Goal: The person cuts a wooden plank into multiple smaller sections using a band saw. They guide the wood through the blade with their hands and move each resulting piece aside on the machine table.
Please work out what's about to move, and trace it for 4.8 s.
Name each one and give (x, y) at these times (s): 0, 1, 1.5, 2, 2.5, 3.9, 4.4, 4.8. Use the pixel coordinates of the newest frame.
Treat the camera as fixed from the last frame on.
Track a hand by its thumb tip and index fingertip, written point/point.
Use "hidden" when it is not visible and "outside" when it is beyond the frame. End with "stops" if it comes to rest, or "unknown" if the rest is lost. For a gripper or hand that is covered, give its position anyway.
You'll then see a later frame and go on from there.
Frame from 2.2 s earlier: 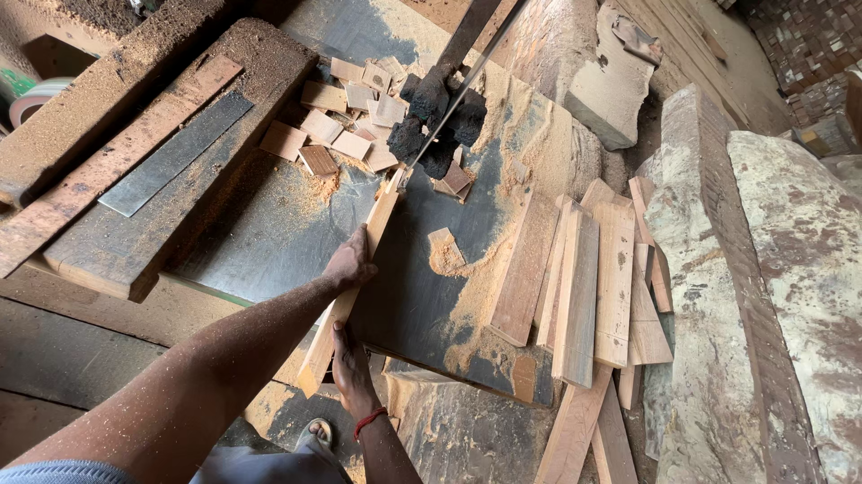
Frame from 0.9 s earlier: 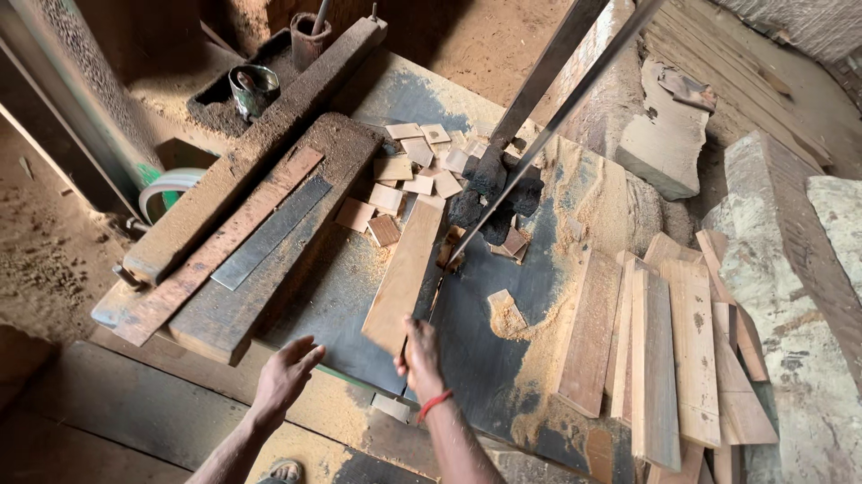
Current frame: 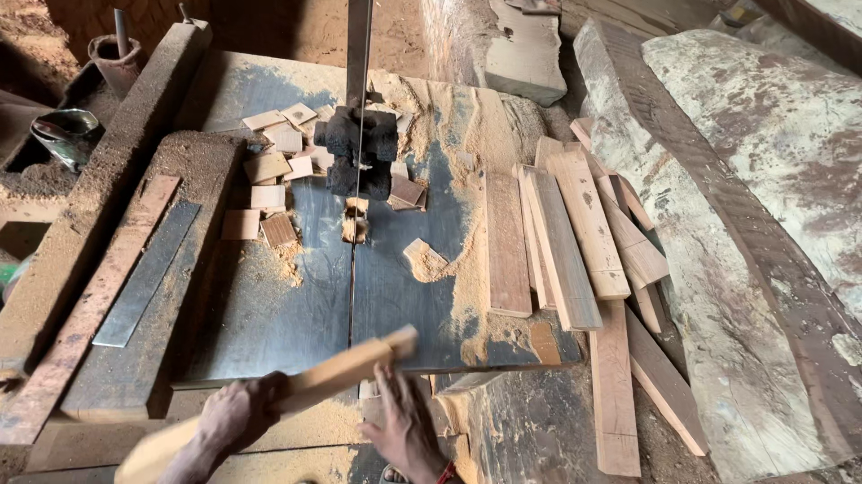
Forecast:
light wooden plank: (276, 401) (336, 368) (346, 353) (347, 348) (348, 343) (350, 333) (351, 328) (352, 324)
left hand: (278, 405)/(279, 391) (367, 337)/(326, 305) (361, 334)/(332, 298) (362, 328)/(331, 292) (364, 323)/(333, 288) (363, 313)/(337, 278) (365, 308)/(339, 275) (365, 304)/(341, 272)
right hand: (357, 430)/(386, 368) (330, 417)/(328, 410) (341, 401)/(336, 397) (343, 391)/(335, 392) (342, 385)/(335, 388) (346, 371)/(344, 381) (349, 365)/(347, 370) (349, 359)/(347, 372)

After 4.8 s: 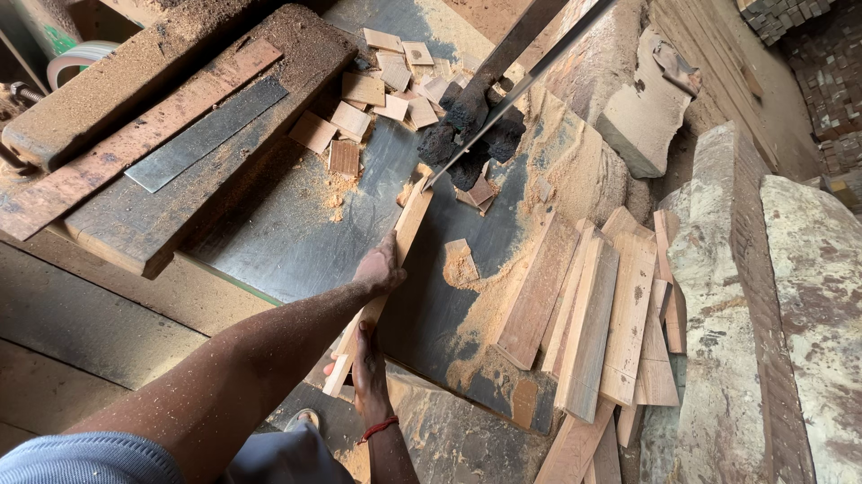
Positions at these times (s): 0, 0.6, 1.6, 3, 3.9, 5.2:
light wooden plank: (379, 288) (377, 285) (378, 278) (373, 281) (353, 336) (347, 349)
left hand: (398, 273)/(387, 230) (399, 271)/(386, 226) (399, 264)/(388, 224) (397, 262)/(390, 223) (375, 313)/(364, 270) (375, 345)/(352, 292)
right hand: (367, 326)/(353, 331) (367, 321)/(349, 329) (367, 316)/(353, 323) (363, 318)/(342, 335) (337, 383)/(327, 380) (326, 412)/(307, 416)

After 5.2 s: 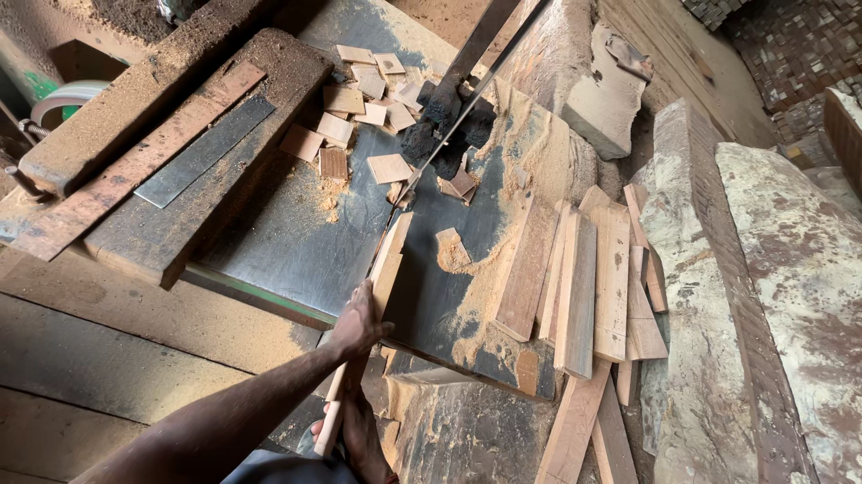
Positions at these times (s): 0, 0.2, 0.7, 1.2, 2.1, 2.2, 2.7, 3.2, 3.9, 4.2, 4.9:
light wooden plank: (364, 329) (363, 319) (371, 301) (371, 295) (373, 287) (373, 287) (372, 288) (374, 285) (372, 277) stops
left hand: (388, 325)/(361, 279) (380, 312)/(364, 268) (383, 297)/(365, 255) (386, 290)/(367, 245) (389, 284)/(370, 241) (389, 283)/(369, 242) (387, 283)/(367, 241) (388, 279)/(370, 239) (387, 271)/(368, 231) stops
right hand: (352, 384)/(334, 394) (353, 374)/(336, 377) (362, 353)/(342, 357) (362, 344)/(344, 350) (366, 335)/(350, 336) (364, 333)/(349, 337) (362, 330)/(345, 338) (365, 326)/(347, 336) (366, 318)/(352, 324) stops

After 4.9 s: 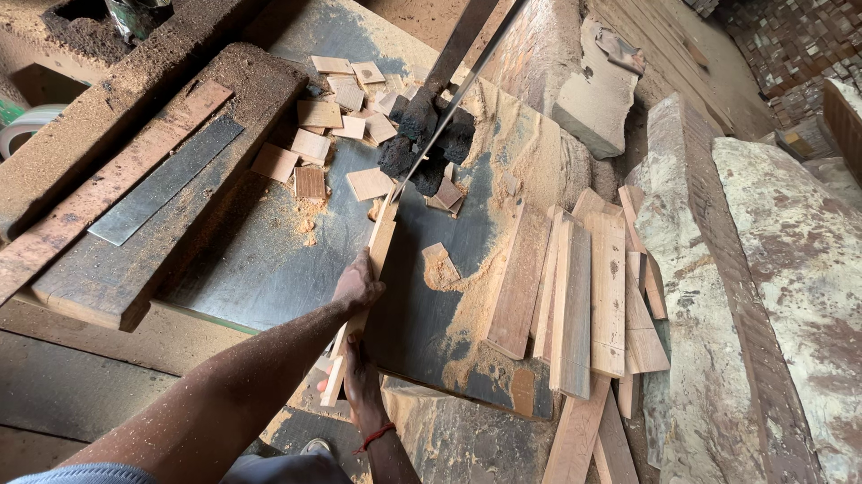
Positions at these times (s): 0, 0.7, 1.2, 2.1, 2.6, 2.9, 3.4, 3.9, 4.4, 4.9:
light wooden plank: (362, 294) (364, 296) (365, 293) (367, 285) (368, 282) (369, 281) (369, 279) (368, 278) (363, 283) (355, 308)
left hand: (379, 285)/(361, 248) (381, 290)/(360, 250) (383, 284)/(360, 244) (383, 275)/(365, 237) (384, 271)/(365, 234) (382, 269)/(365, 233) (385, 265)/(366, 230) (386, 263)/(368, 229) (384, 268)/(367, 237) (374, 290)/(357, 252)
right hand: (353, 339)/(340, 344) (354, 345)/(339, 351) (356, 337)/(343, 344) (357, 327)/(344, 332) (358, 324)/(351, 329) (358, 321)/(355, 325) (357, 316)/(357, 322) (357, 313)/(357, 317) (354, 318)/(355, 318) (341, 345)/(341, 351)

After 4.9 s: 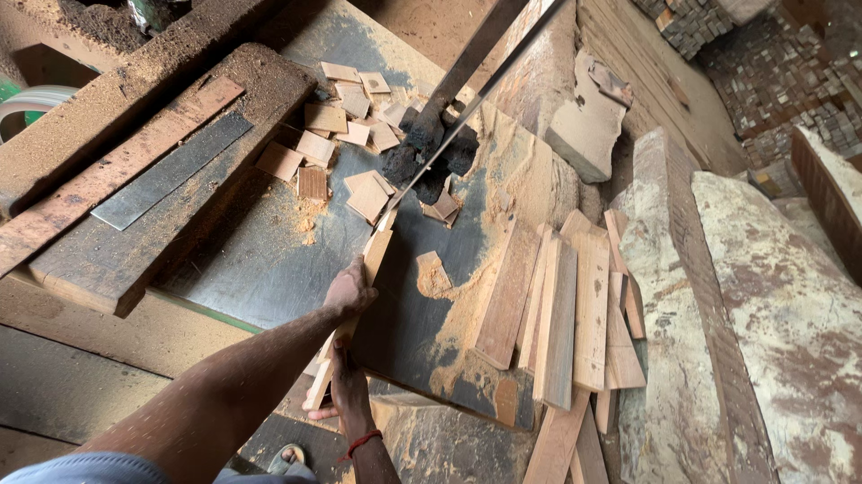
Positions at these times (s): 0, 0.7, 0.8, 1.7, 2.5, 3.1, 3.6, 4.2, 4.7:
light wooden plank: (352, 308) (330, 357) (330, 351) (335, 319) (334, 312) (337, 306) (341, 302) (342, 294) (345, 291)
left hand: (370, 291)/(356, 253) (350, 340)/(328, 296) (344, 338)/(326, 294) (350, 310)/(334, 265) (352, 304)/(336, 261) (357, 300)/(342, 256) (358, 295)/(343, 254) (359, 287)/(346, 247) (361, 283)/(348, 243)
right hand: (339, 341)/(336, 349) (318, 412)/(300, 422) (315, 407)/(303, 414) (309, 371)/(313, 365) (317, 358)/(313, 361) (319, 351)/(325, 358) (321, 343)/(328, 348) (323, 336)/(323, 336) (326, 328)/(326, 330)

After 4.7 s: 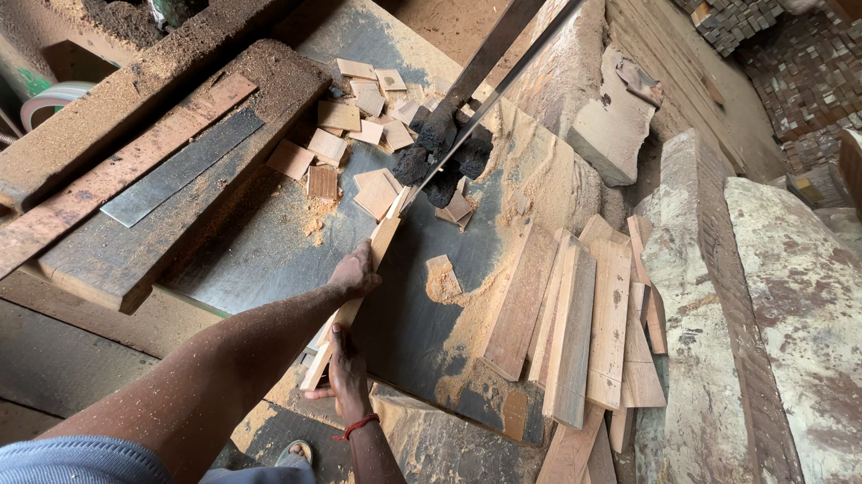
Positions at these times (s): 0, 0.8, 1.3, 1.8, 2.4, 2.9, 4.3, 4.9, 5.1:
light wooden plank: (358, 288) (357, 291) (339, 339) (327, 348) (334, 323) (342, 312) (346, 301) (349, 292) (351, 287)
left hand: (375, 279)/(363, 238) (373, 281)/(361, 243) (329, 316)/(313, 305) (346, 358)/(323, 317) (351, 322)/(335, 271) (358, 314)/(348, 260) (363, 301)/(351, 249) (365, 291)/(353, 242) (366, 288)/(354, 240)
right hand: (337, 325)/(338, 326) (340, 330)/(342, 337) (354, 398)/(325, 405) (324, 413)/(293, 429) (309, 388)/(299, 386) (315, 373)/(313, 365) (321, 356)/(307, 362) (327, 343)/(316, 351) (328, 339)/(317, 347)

